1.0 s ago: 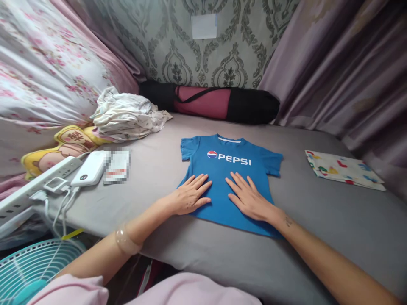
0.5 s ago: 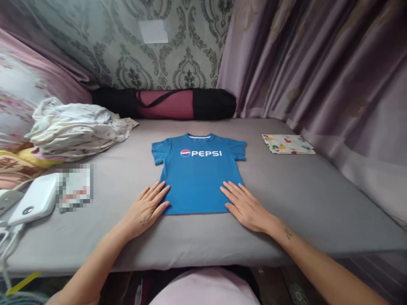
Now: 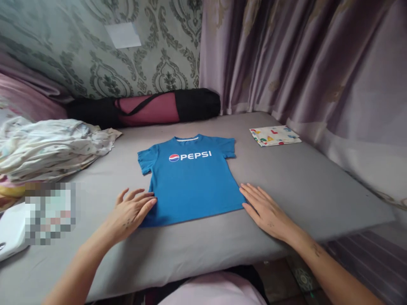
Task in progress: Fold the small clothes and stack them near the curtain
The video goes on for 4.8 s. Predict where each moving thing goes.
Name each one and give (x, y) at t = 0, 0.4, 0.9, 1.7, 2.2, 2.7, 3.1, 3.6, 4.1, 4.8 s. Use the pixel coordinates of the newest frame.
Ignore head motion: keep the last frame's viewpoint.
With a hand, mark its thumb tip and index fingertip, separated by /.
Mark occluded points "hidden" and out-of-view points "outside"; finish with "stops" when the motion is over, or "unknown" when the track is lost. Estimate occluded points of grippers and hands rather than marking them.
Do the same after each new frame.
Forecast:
blue Pepsi T-shirt: (193, 180) (193, 180) (197, 181) (194, 178) (193, 177) (190, 179) (189, 179) (183, 178) stops
left hand: (154, 203)/(158, 200) (214, 158)/(214, 163) (235, 145)/(234, 146) (230, 137)/(230, 138) unknown
right hand: (245, 205)/(238, 190) (242, 194)/(244, 196) (246, 194)/(244, 199) (243, 194)/(243, 200) (233, 198)/(227, 193) (226, 204)/(213, 198) (226, 205)/(213, 199) (226, 162)/(218, 163) (202, 147)/(204, 141) (198, 140)/(198, 134)

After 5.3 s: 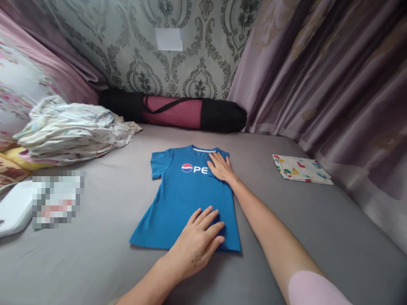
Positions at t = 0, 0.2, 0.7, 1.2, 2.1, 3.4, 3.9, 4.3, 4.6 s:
blue Pepsi T-shirt: (192, 197) (192, 197) (192, 197) (192, 197) (191, 198) (191, 198) (200, 199) (205, 198) (206, 198)
left hand: (222, 239)/(227, 225) (217, 231)/(221, 221) (206, 218)/(209, 216) (205, 217)/(208, 216) (147, 213)/(149, 207) (148, 213)/(147, 219) (167, 218)/(168, 210) (186, 225)/(194, 216) (189, 224)/(195, 216)
right hand: (210, 159)/(210, 152) (218, 162)/(217, 153) (214, 180)/(217, 166) (211, 200)/(213, 185) (195, 199)/(191, 193) (156, 156)/(155, 156) (190, 146)/(190, 144) (203, 154)/(203, 153) (205, 155)/(204, 151)

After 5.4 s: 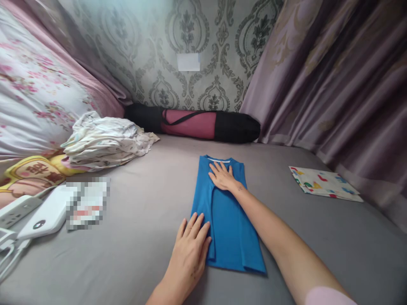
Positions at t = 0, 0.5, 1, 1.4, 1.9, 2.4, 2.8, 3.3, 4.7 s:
blue Pepsi T-shirt: (224, 208) (224, 208) (224, 208) (224, 208) (223, 207) (222, 204) (223, 205) (223, 205) (226, 195)
left hand: (206, 238)/(211, 223) (213, 244)/(217, 225) (191, 228)/(195, 216) (181, 226)/(187, 218) (194, 231)/(198, 225) (206, 240)/(209, 237) (211, 248)/(215, 247) (194, 265)/(203, 250) (201, 212)/(207, 207)
right hand: (210, 173)/(211, 164) (197, 169)/(200, 161) (202, 165)/(200, 158) (214, 223)/(217, 227) (210, 236)/(214, 243) (208, 214)/(202, 210) (206, 203)/(203, 189) (247, 234)/(236, 222) (263, 223)/(251, 217)

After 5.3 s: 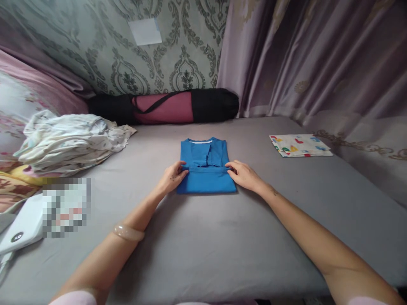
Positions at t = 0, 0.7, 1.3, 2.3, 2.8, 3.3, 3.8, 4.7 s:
left hand: (187, 171)/(187, 165) (197, 185)/(192, 171) (186, 185)/(185, 173) (175, 182)/(175, 170) (191, 192)/(191, 176) (196, 198)/(191, 176) (188, 191)/(191, 182) (179, 191)/(193, 180)
right hand: (230, 171)/(224, 168) (208, 192)/(202, 178) (227, 181)/(220, 168) (184, 190)/(175, 178) (211, 183)/(201, 170) (217, 187)/(209, 172) (227, 195)/(221, 179) (238, 187)/(221, 179)

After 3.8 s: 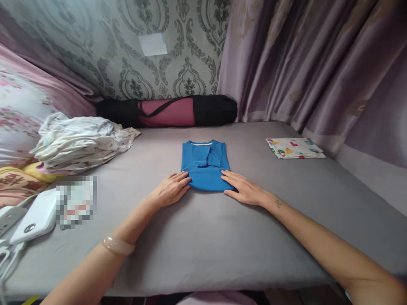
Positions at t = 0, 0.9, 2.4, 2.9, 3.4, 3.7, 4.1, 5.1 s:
left hand: (190, 188)/(193, 181) (181, 188)/(194, 178) (185, 160)/(184, 165) (181, 159)/(182, 165) (195, 169)/(194, 161) (195, 169)/(192, 161) (195, 170)/(187, 161) (176, 166)/(179, 163)
right hand: (226, 192)/(220, 178) (237, 185)/(221, 178) (224, 158)/(224, 160) (224, 159)/(226, 162) (198, 168)/(196, 161) (198, 169)/(200, 161) (205, 166)/(208, 158) (209, 168)/(210, 160)

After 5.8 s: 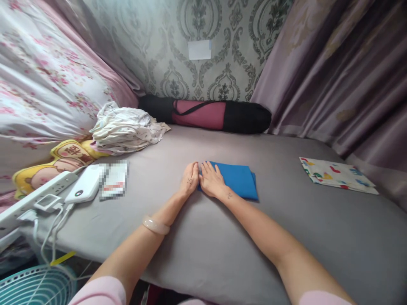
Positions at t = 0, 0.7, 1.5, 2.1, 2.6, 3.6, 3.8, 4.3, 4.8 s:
blue Pepsi T-shirt: (228, 180) (228, 180) (227, 181) (229, 179) (239, 156) (232, 178) stops
left hand: (195, 165)/(199, 163) (213, 181)/(213, 171) (211, 167)/(205, 168) (214, 163)/(207, 160) (213, 147)/(209, 150) (227, 172)/(226, 164) (226, 176)/(224, 165) (208, 169)/(209, 163) (200, 162)/(204, 159)
right hand: (199, 175)/(200, 165) (229, 175)/(232, 168) (248, 172)/(249, 178) (251, 170)/(252, 165) (272, 154)/(264, 157) (235, 172)/(234, 163) (232, 177)/(232, 167) (224, 169)/(224, 161) (208, 168)/(212, 159)

